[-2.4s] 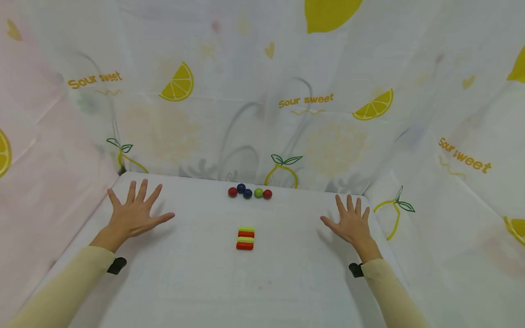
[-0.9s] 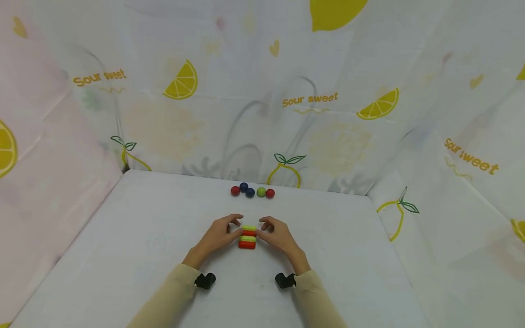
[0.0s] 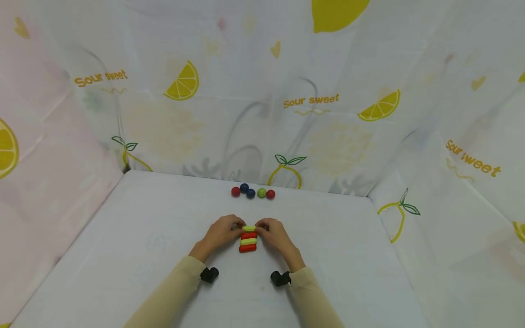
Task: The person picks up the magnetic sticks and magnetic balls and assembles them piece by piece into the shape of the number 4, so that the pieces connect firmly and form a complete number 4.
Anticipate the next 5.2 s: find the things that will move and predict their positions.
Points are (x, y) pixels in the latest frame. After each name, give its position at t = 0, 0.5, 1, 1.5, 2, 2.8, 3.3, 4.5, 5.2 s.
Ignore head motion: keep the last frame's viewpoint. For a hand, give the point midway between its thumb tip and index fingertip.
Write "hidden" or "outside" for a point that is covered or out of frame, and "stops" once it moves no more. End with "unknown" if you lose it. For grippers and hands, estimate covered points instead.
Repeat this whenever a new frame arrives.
yellow magnetic stick: (249, 229) (253, 221) stops
red magnetic ball: (235, 192) (235, 192) (235, 192) (235, 192) (235, 192) (236, 194) (237, 206) (240, 215) (240, 215)
left hand: (240, 230) (243, 223) (243, 220) (243, 219) (231, 200) (232, 196) (233, 207) (235, 217) (236, 217)

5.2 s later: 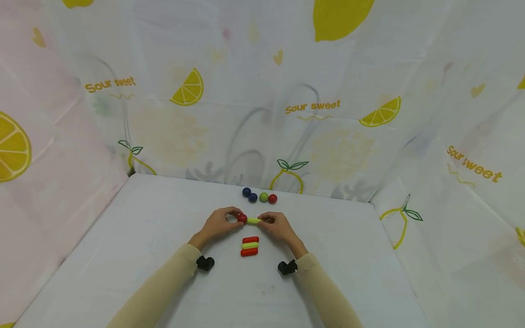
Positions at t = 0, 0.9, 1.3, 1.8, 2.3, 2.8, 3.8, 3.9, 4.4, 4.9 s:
red magnetic ball: (272, 199) (272, 199) (272, 199) (272, 199) (272, 198) (272, 199) (278, 202) (278, 203) (273, 211) (270, 215)
right hand: (254, 222) (262, 211) (273, 200) (272, 198) (269, 199) (269, 200) (276, 203) (276, 204) (271, 212) (267, 217)

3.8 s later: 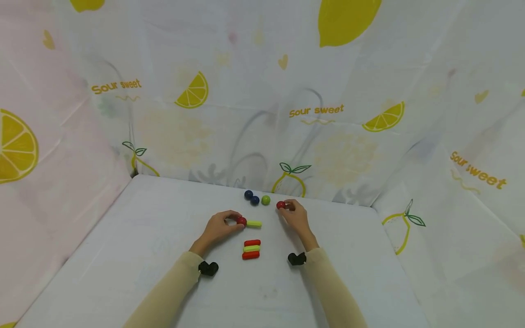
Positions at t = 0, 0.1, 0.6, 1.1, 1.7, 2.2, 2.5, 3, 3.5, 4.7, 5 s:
red magnetic ball: (281, 205) (281, 206) (276, 214) (272, 218) (269, 221) (267, 223) (267, 223) (266, 224) (267, 224) (263, 227) (261, 228)
right hand: (278, 206) (278, 207) (273, 215) (269, 220) (265, 222) (264, 225) (264, 225) (264, 226) (264, 226) (260, 228) (259, 229)

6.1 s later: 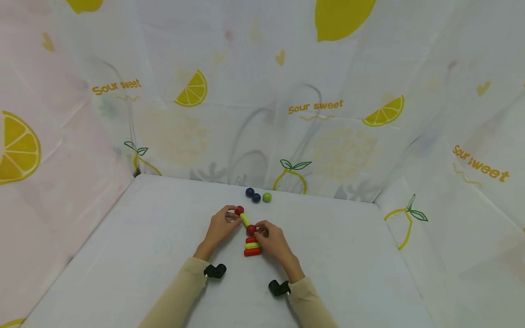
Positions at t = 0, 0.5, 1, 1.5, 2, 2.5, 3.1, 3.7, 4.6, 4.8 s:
red magnetic ball: (251, 230) (245, 231) (242, 232) stops
right hand: (250, 232) (246, 233) (244, 234) (253, 233) (255, 240) (252, 240) (252, 244) (257, 240) (257, 235) (256, 235)

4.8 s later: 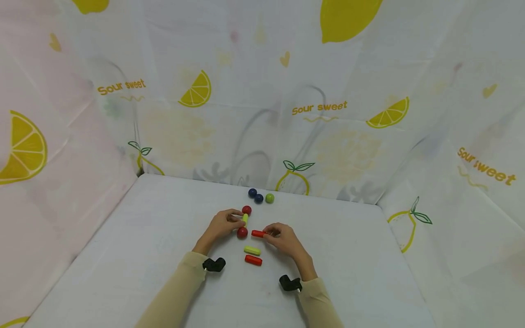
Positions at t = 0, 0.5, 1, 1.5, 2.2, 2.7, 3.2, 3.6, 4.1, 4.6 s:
green magnetic ball: (270, 198) (270, 198) (270, 198) (270, 198) (270, 198) (270, 198) (270, 198) (269, 197) (271, 201) (271, 211)
right hand: (259, 236) (257, 236) (256, 236) (255, 236) (261, 225) (267, 203) (267, 195) (265, 197) (267, 201) (265, 212)

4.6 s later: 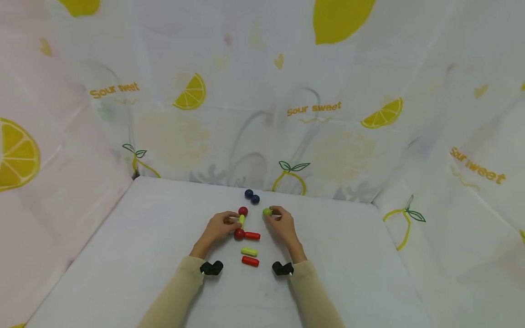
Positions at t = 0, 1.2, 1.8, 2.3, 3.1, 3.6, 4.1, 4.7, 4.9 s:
green magnetic ball: (267, 212) (266, 235) (264, 236) (264, 235) (264, 235) (264, 235) (264, 235) (264, 235) hidden
right hand: (262, 213) (263, 236) (260, 237) (262, 237) (251, 241) (242, 248) (239, 251) (241, 248) (243, 244)

